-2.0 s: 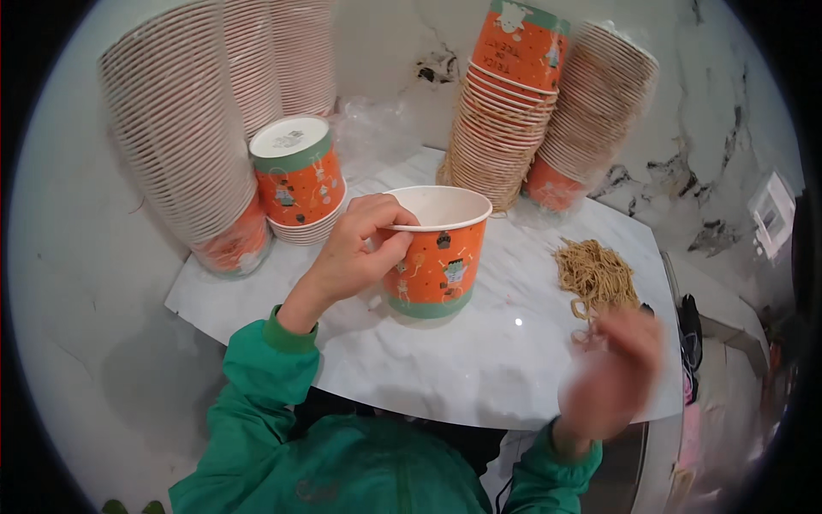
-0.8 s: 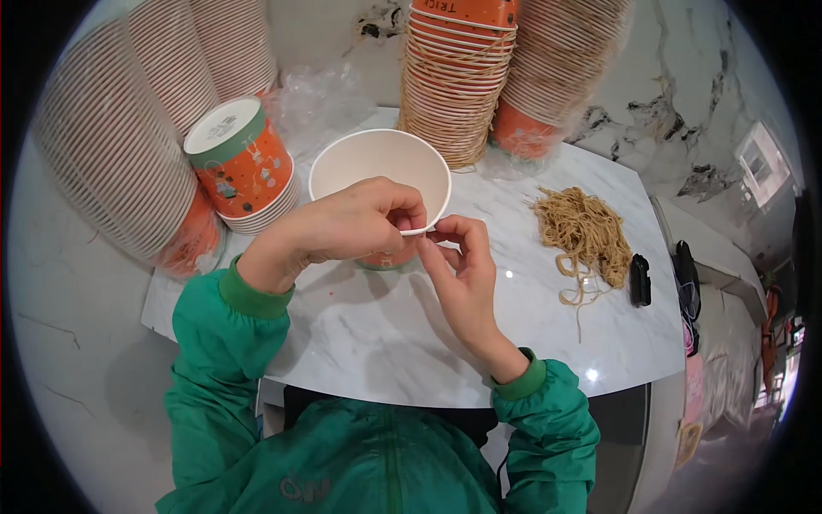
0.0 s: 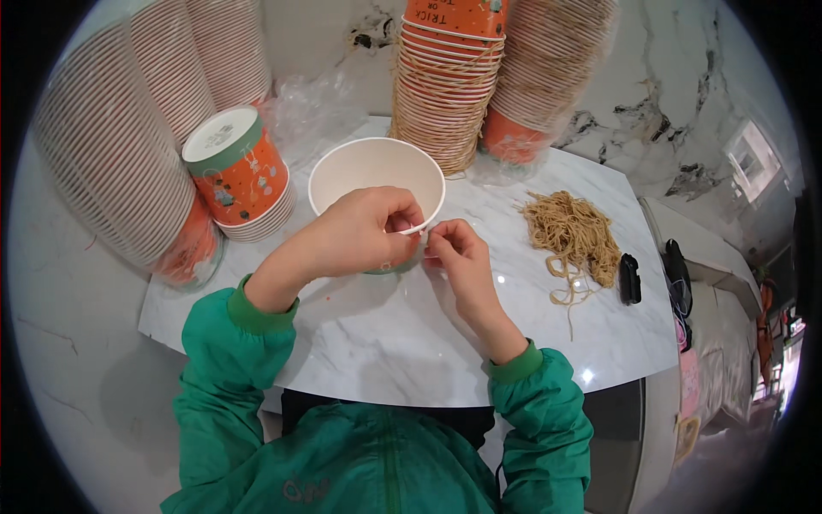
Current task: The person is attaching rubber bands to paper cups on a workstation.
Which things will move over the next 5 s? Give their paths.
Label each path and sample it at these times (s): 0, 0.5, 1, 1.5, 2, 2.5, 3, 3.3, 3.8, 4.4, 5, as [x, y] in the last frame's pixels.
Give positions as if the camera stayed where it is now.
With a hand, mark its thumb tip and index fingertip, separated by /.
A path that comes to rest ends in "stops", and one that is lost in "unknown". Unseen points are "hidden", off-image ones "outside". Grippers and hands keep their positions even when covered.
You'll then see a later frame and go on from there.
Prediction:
orange paper cup with white interior: [379, 203] [374, 201] [373, 203] [377, 204] [387, 207] [390, 206] [410, 216] stops
strand of tan twine: [569, 316] [569, 316] [569, 316] [569, 316] [569, 316] [569, 316] [571, 301] [556, 295] [465, 297] [475, 292] [479, 293]
left hand: [409, 244]/[411, 229] [340, 242]/[355, 226] [347, 245]/[360, 235] [373, 230]/[400, 197] [313, 229]/[336, 205] [340, 241]/[359, 217] [377, 254]/[394, 232] [343, 234]/[354, 219] [395, 292]/[406, 278] [416, 314]/[413, 308] [410, 272]/[414, 264]
right hand: [431, 235]/[432, 233] [418, 236]/[420, 241] [422, 234]/[422, 232] [467, 225]/[467, 216] [493, 214]/[491, 209] [616, 290]/[615, 287] [564, 331]/[560, 322] [526, 323]/[528, 314] [422, 316]/[423, 308] [439, 319]/[437, 304] [472, 278]/[471, 280]

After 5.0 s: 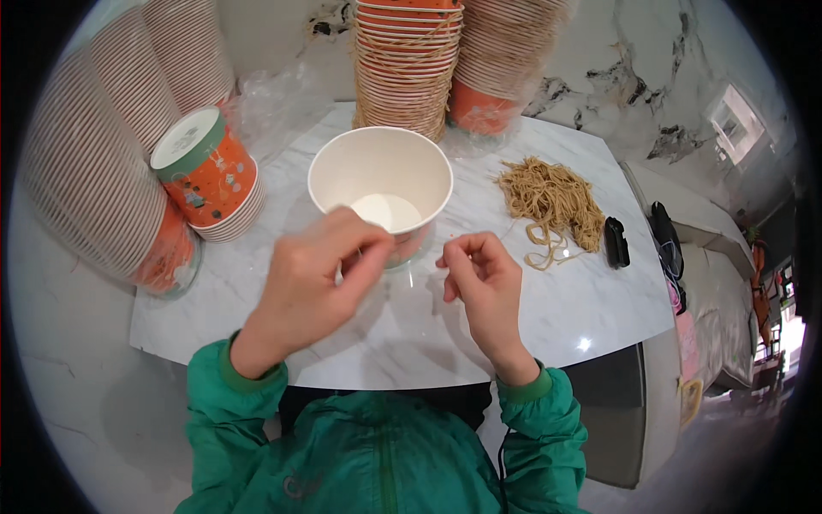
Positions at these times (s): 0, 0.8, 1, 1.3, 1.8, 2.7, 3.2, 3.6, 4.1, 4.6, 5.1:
orange paper cup with white interior: [381, 194] [381, 194] [382, 195] [376, 194] [360, 200] [363, 193] [373, 192] stops
strand of tan twine: [453, 266] [439, 238] [434, 229] [426, 225] [379, 279] [387, 259] [387, 262] [383, 262] [379, 265] [381, 266] [368, 265]
left hand: [378, 250]/[381, 242] [401, 205]/[407, 196] [405, 216]/[413, 206] [408, 217]/[410, 214] [350, 289]/[350, 283] [387, 270]/[388, 256] [372, 263]/[375, 258] [366, 263]/[377, 263] [375, 272]/[376, 270] [366, 264]/[369, 261] [367, 271]/[367, 267]
right hand: [447, 252]/[447, 254] [437, 228]/[438, 234] [433, 225]/[435, 231] [434, 221]/[429, 226] [377, 291]/[365, 274] [385, 284]/[382, 278] [400, 273]/[400, 269] [400, 273]/[403, 266] [389, 281]/[392, 275] [402, 277]/[400, 264] [381, 275]/[383, 266]

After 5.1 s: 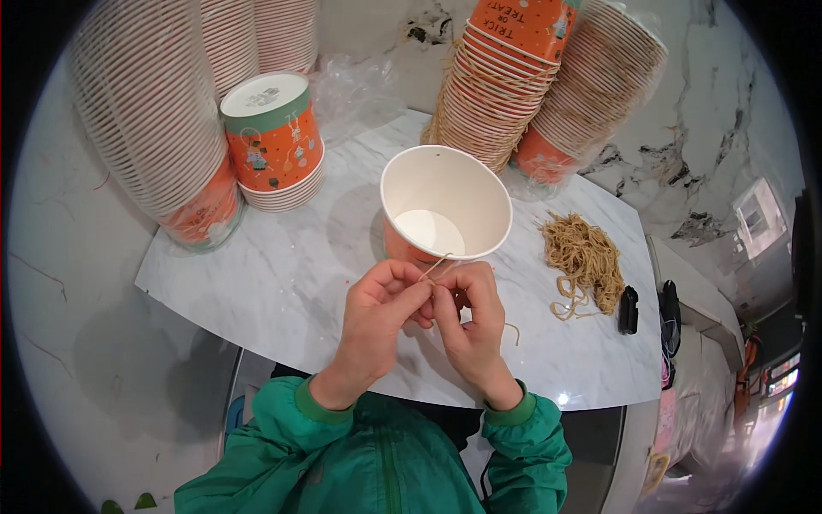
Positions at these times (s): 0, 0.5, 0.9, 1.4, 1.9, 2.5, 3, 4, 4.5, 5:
strand of tan twine: [430, 279] [422, 267] [423, 266] [428, 271] [431, 284] [440, 285] [444, 292] [451, 292] [457, 293] [449, 291]
left hand: [423, 283]/[423, 279] [414, 281]/[415, 274] [405, 278]/[413, 263] [416, 280]/[415, 273] [417, 281]/[417, 287] [430, 294]/[433, 286] [434, 295]/[436, 294] [432, 278]/[444, 268] [446, 275]/[462, 269] [443, 272]/[458, 263]
right hand: [433, 290]/[439, 282] [430, 271]/[433, 263] [434, 273]/[431, 261] [442, 279]/[437, 267] [441, 294]/[443, 282] [443, 297]/[444, 285] [452, 296]/[446, 290] [456, 297]/[442, 293] stops

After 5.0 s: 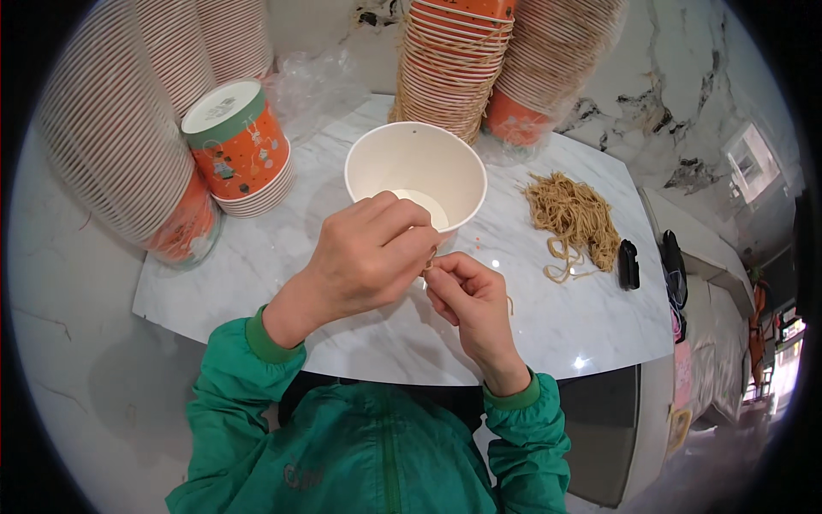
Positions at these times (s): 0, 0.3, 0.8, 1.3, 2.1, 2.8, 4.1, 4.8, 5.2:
orange paper cup with white interior: [416, 188] [423, 189] [431, 189] [430, 187] [421, 191] [402, 212] [421, 192] stops
strand of tan twine: [428, 267] [424, 269] [422, 266] [430, 272] [407, 332] [441, 196] [444, 211] [456, 222] [456, 219]
left hand: [418, 249]/[429, 237] [416, 240]/[425, 232] [407, 225]/[416, 217] [387, 251]/[411, 232] [408, 246]/[435, 231] [346, 174]/[352, 163] unknown
right hand: [432, 270]/[421, 271] [426, 272]/[415, 270] [426, 276]/[416, 282] [440, 292]/[424, 285] [418, 373]/[405, 367] [513, 232]/[510, 228] [447, 244]/[443, 224] [496, 238]/[479, 222] [469, 269]/[471, 242]

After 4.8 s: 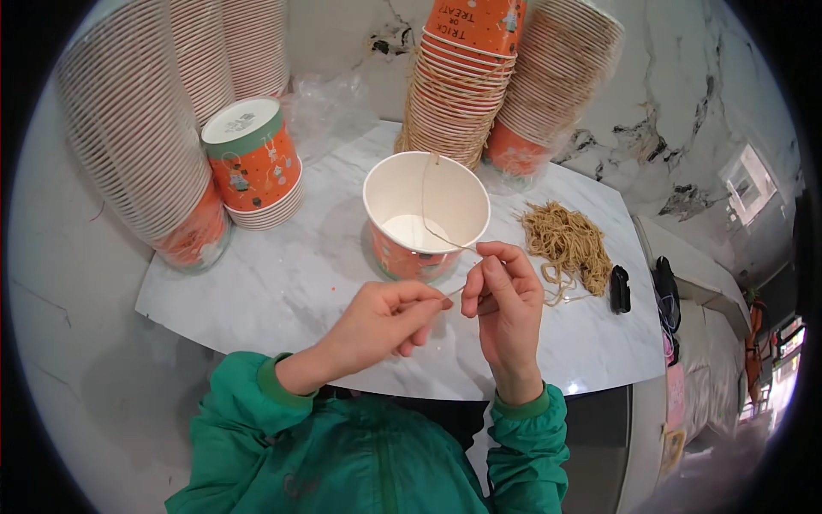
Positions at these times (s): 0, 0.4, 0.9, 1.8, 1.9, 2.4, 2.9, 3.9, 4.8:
orange paper cup with white interior: [425, 216] [425, 216] [425, 216] [405, 216] [404, 216] [404, 216] [405, 222] [382, 234] [407, 221]
strand of tan twine: [456, 245] [456, 243] [443, 241] [431, 225] [430, 225] [431, 225] [445, 229] [422, 241] [443, 224]
left hand: [439, 310]/[448, 309] [392, 309]/[390, 305] [400, 309]/[403, 301] [421, 271]/[432, 252] [420, 270]/[431, 251] [411, 273]/[431, 248] [415, 250]/[429, 240] [380, 307]/[380, 303] [392, 298]/[392, 294]
right hand: [493, 260]/[478, 246] [466, 290]/[469, 264] [421, 318]/[423, 297] [442, 284]/[451, 283] [441, 283]/[449, 281] [438, 278]/[446, 277] [432, 271]/[439, 268] [425, 306]/[427, 299] [415, 289]/[407, 283]

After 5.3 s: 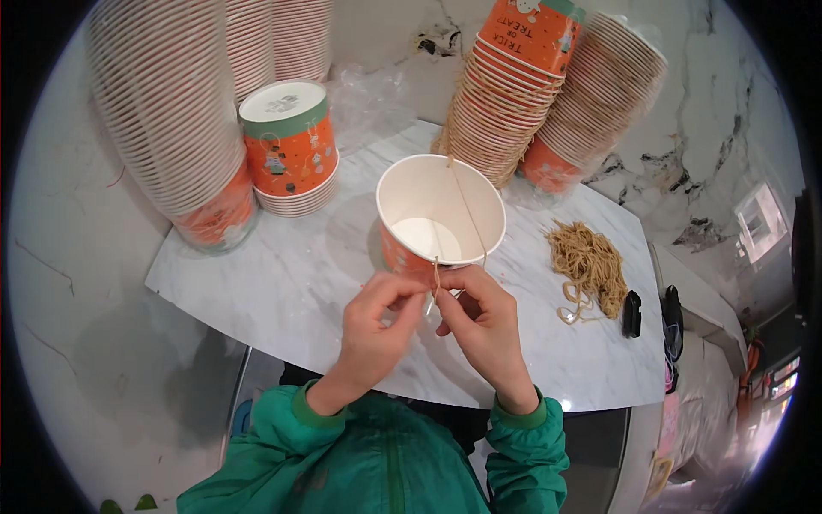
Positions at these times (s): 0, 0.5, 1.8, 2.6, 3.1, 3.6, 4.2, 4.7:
strand of tan twine: [474, 225] [467, 224] [442, 227] [422, 218] [423, 210] [427, 206] [421, 226] [420, 226]
left hand: [417, 298]/[418, 287] [429, 285]/[429, 278] [419, 285]/[415, 281] [394, 286]/[392, 278] [381, 282]/[383, 268] [383, 276]/[388, 264] [386, 278]/[384, 279] [386, 279]/[394, 281]
right hand: [436, 297]/[432, 285] [430, 303]/[434, 289] [431, 293]/[437, 285] [414, 276]/[411, 263] [403, 271]/[400, 261] [409, 274]/[408, 263] [417, 280]/[417, 268] [414, 292]/[411, 278]

